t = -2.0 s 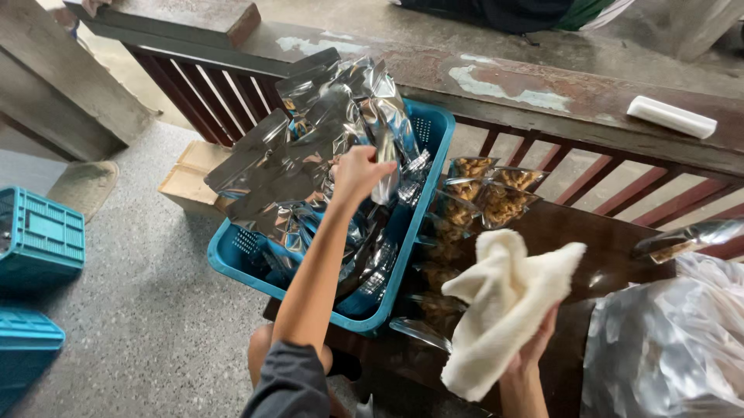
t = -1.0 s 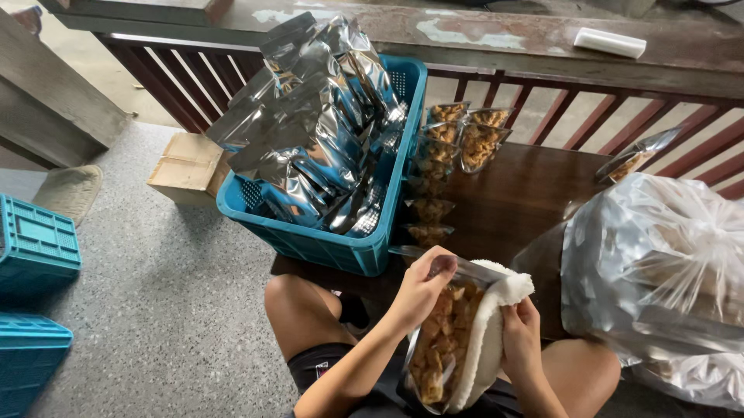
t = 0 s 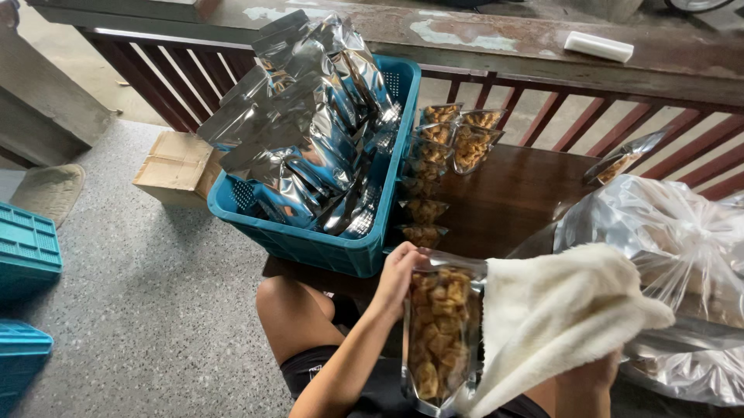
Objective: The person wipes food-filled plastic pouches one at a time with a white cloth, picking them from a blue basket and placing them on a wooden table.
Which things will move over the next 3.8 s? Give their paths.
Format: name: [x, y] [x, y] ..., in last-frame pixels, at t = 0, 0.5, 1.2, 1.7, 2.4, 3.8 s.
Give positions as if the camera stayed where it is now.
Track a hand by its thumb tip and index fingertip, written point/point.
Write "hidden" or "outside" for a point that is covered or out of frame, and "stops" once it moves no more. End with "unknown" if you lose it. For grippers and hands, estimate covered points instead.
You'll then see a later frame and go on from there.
white cloth: [556, 316] [494, 302] [477, 299] [502, 300] [474, 299] [504, 332]
clear and silver snack pouch: [443, 331] [447, 360] [453, 370] [454, 364] [446, 367] [450, 361]
left hand: [420, 254]/[421, 257] [468, 288]/[463, 284] [477, 299]/[476, 300] [463, 291]/[480, 294] [459, 292]/[473, 296] [444, 299]/[444, 299]
right hand: [584, 344]/[586, 305] [479, 325]/[492, 284] [483, 328]/[476, 298] [515, 333]/[520, 311] [493, 326]/[497, 307] [513, 330]/[513, 317]

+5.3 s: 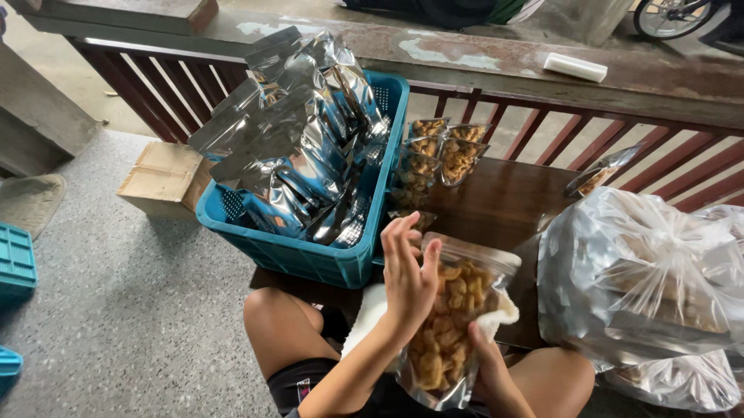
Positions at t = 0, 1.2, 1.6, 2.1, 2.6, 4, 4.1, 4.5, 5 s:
white cloth: [488, 319] [435, 290] [444, 297] [440, 288] [480, 322] [475, 311] [482, 299] [478, 282] [494, 344]
clear and silver snack pouch: [453, 323] [403, 249] [412, 246] [404, 244] [443, 263] [446, 265] [451, 265] [444, 255] [467, 283]
left hand: [435, 240]/[416, 216] [415, 290]/[408, 256] [393, 271]/[414, 250] [389, 276]/[407, 253] [404, 253]/[387, 225] [420, 266]/[436, 239] [427, 277]/[449, 257] [419, 269]/[446, 256] [436, 248]/[469, 240]
right hand: [469, 327]/[449, 313] [419, 316]/[452, 270] [421, 329]/[456, 290] [425, 323]/[458, 273] [473, 330]/[471, 306] [438, 329]/[474, 302] [441, 316]/[479, 289] [433, 307]/[470, 278] [498, 337]/[508, 316]

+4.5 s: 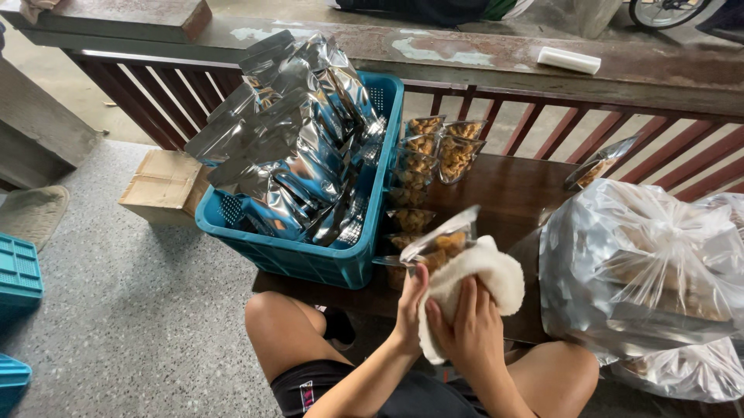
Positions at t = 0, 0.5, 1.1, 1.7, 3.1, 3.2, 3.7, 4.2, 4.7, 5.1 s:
white cloth: [477, 279] [498, 340] [499, 239] [469, 198] [506, 247] [496, 256] [464, 321] [465, 344] [501, 318] [496, 308]
clear and silver snack pouch: [442, 253] [467, 282] [483, 211] [455, 172] stops
clear and silver snack pouch: hidden hidden hidden hidden [445, 121] [451, 155] [411, 322] [409, 350] stops
left hand: [415, 268]/[443, 254] [432, 246]/[466, 237] [483, 182]/[479, 166] [456, 151]/[458, 144] [430, 147]/[451, 107] [450, 175]/[469, 138] [431, 247]/[415, 234] [419, 270]/[416, 277] [427, 274]/[428, 278] [431, 282]/[430, 273]
right hand: [432, 305]/[469, 275] [501, 333]/[510, 312] [511, 206]/[512, 198] [477, 175]/[484, 171] [511, 235]/[509, 231] [508, 236]/[504, 231] [474, 301]/[466, 297] [472, 327]/[462, 327] [494, 335]/[496, 327] [465, 316]/[465, 301]

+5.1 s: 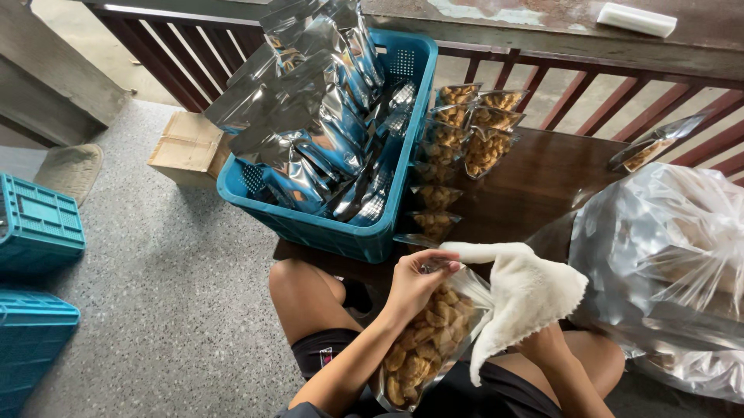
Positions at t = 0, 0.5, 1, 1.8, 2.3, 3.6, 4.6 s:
white cloth: [523, 296] [472, 275] [460, 274] [483, 283] [432, 272] [459, 294] [482, 288]
clear and silver snack pouch: [430, 337] [414, 345] [411, 343] [415, 333] [398, 346] [410, 328] [421, 315]
left hand: [457, 267]/[456, 258] [441, 264]/[442, 270] [433, 267]/[440, 257] [423, 255]/[431, 257] [416, 259]/[424, 256] [407, 256]/[409, 259] [420, 236]/[422, 242]
right hand: [489, 302]/[490, 287] [469, 284]/[463, 267] [463, 286]/[451, 272] [471, 305]/[474, 286] [434, 294]/[431, 273] [474, 297]/[465, 279] [490, 291]/[487, 280]

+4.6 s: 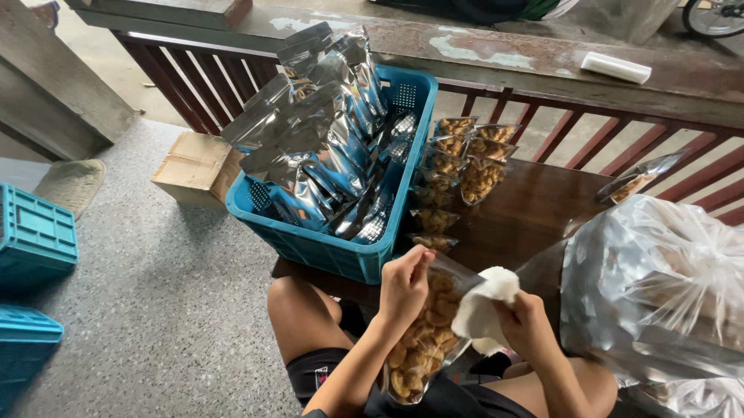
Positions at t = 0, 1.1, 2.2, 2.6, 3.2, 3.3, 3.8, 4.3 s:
white cloth: [485, 307] [470, 308] [472, 282] [470, 258] [460, 336] [468, 323] [463, 279] [467, 302]
clear and silver snack pouch: [427, 331] [438, 296] [440, 249] [431, 245] [456, 244] [465, 237] [449, 255] [452, 244]
left hand: [428, 252]/[429, 258] [469, 285]/[461, 243] [431, 277]/[432, 231] [420, 276]/[446, 262] [423, 235]/[411, 212] [428, 231]/[405, 201] [423, 276]/[457, 240] [442, 247]/[453, 212]
right hand: [493, 310]/[489, 299] [478, 343]/[457, 294] [437, 315]/[464, 287] [433, 299]/[465, 250] [479, 315]/[484, 287] [488, 319]/[499, 287] [438, 306]/[455, 272] [445, 322]/[485, 288]

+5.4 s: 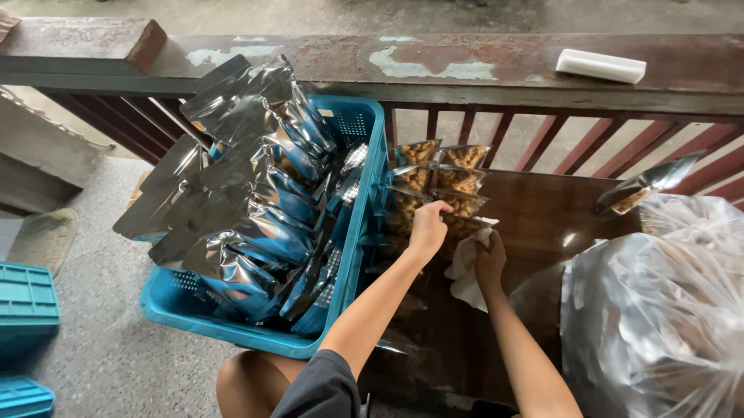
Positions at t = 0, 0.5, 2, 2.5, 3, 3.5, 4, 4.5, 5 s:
white cloth: [470, 269] [493, 269] [386, 409] outside outside outside outside outside outside
clear and silver snack pouch: [460, 232] [444, 242] stops
left hand: [440, 219]/[450, 207] [352, 224]/[353, 207] [363, 345]/[365, 319] [353, 405]/[374, 395] [372, 417]/[386, 397] [390, 396]/[396, 396] outside/[399, 409] outside outside
right hand: [479, 238]/[483, 228] [525, 260]/[516, 245] [368, 402]/[369, 358] outside/[414, 416] outside outside outside outside outside

